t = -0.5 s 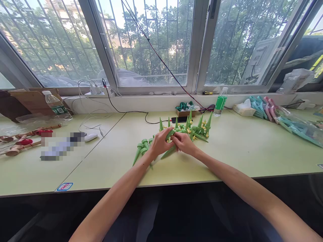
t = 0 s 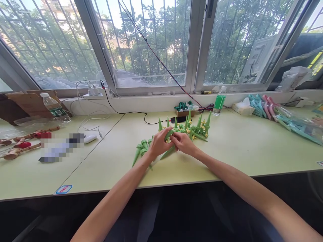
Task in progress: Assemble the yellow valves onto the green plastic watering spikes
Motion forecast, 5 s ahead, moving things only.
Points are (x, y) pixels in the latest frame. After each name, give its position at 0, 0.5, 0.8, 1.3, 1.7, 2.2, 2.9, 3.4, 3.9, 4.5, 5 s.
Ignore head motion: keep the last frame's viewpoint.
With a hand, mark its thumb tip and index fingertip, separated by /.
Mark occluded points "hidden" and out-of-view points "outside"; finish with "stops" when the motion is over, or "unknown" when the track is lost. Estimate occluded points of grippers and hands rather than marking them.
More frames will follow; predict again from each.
left hand: (171, 139)/(173, 129) (171, 139)/(173, 129) (170, 139)/(173, 129) (170, 139)/(172, 129) (170, 139)/(172, 129) (172, 138)/(172, 128) (172, 137)/(173, 130) (172, 137)/(172, 129) (173, 137)/(172, 130) (166, 127)/(167, 134) (170, 128)/(167, 138)
right hand: (170, 137)/(172, 143) (170, 136)/(172, 142) (170, 136)/(171, 142) (169, 136)/(171, 143) (168, 136)/(169, 141) (170, 133)/(171, 139) (173, 131)/(174, 138) stops

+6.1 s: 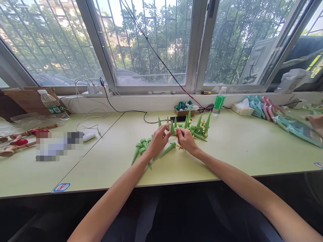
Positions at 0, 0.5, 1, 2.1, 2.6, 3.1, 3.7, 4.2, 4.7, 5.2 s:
left hand: (172, 132)/(172, 127) (171, 129)/(168, 140) (175, 135)/(171, 136) (168, 127)/(171, 139) (171, 129)/(168, 140) (175, 136)/(175, 127) (174, 134)/(173, 126) (171, 129)/(169, 143) (176, 136)/(172, 135) (169, 127)/(171, 143)

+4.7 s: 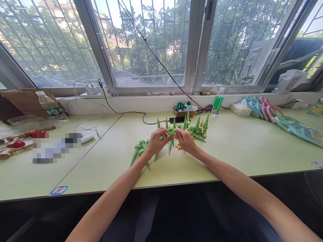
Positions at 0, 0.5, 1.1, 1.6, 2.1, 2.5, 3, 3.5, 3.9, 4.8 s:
green plastic watering spike: (171, 133) (171, 134) (172, 137) (172, 131) (171, 134) (172, 137) (171, 133) (172, 138) (171, 141) (170, 138)
left hand: (174, 136)/(171, 136) (167, 128)/(170, 144) (171, 133)/(169, 143) (174, 137)/(174, 132) (170, 129)/(170, 133) (175, 136)/(171, 130) (174, 136)/(173, 130) (174, 134)/(175, 132) (174, 134)/(173, 136) (175, 139)/(175, 131)

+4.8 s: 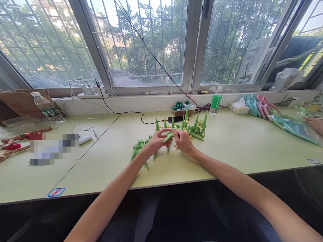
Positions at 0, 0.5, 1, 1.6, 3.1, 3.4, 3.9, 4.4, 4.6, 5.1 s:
green plastic watering spike: (168, 137) (170, 134) (171, 133) (172, 132) (172, 132) (172, 132) (172, 132) (172, 132) hidden hidden
left hand: (174, 138)/(173, 131) (173, 136)/(172, 137) (172, 139)/(167, 144) (172, 138)/(167, 141) (171, 138)/(167, 141) (171, 139)/(167, 141) (170, 138)/(167, 141) (170, 136)/(167, 139) (169, 135)/(167, 138) (170, 136)/(167, 137)
right hand: (173, 129)/(176, 139) (177, 126)/(180, 135) (176, 133)/(176, 135) (177, 139)/(173, 137) (179, 139)/(178, 142) (178, 138)/(177, 141) (177, 134)/(177, 138) (177, 132)/(175, 136) (175, 133)/(173, 136) (175, 135)/(173, 137)

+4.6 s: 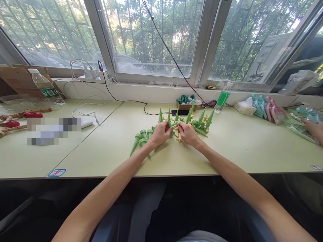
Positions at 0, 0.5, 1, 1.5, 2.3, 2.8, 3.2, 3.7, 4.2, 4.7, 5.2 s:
small yellow valve: (176, 129) (175, 130) (177, 130) (179, 129) (179, 125) (176, 125) (176, 124) (180, 123) (179, 123) (177, 124) (174, 125)
left hand: (172, 128)/(169, 130) (173, 129)/(170, 129) (173, 130)/(171, 127) (174, 130)/(172, 127) (175, 128)/(172, 123) (175, 126)/(174, 129) (174, 125)/(173, 128) (174, 130)/(171, 132) (172, 125)/(170, 127) stops

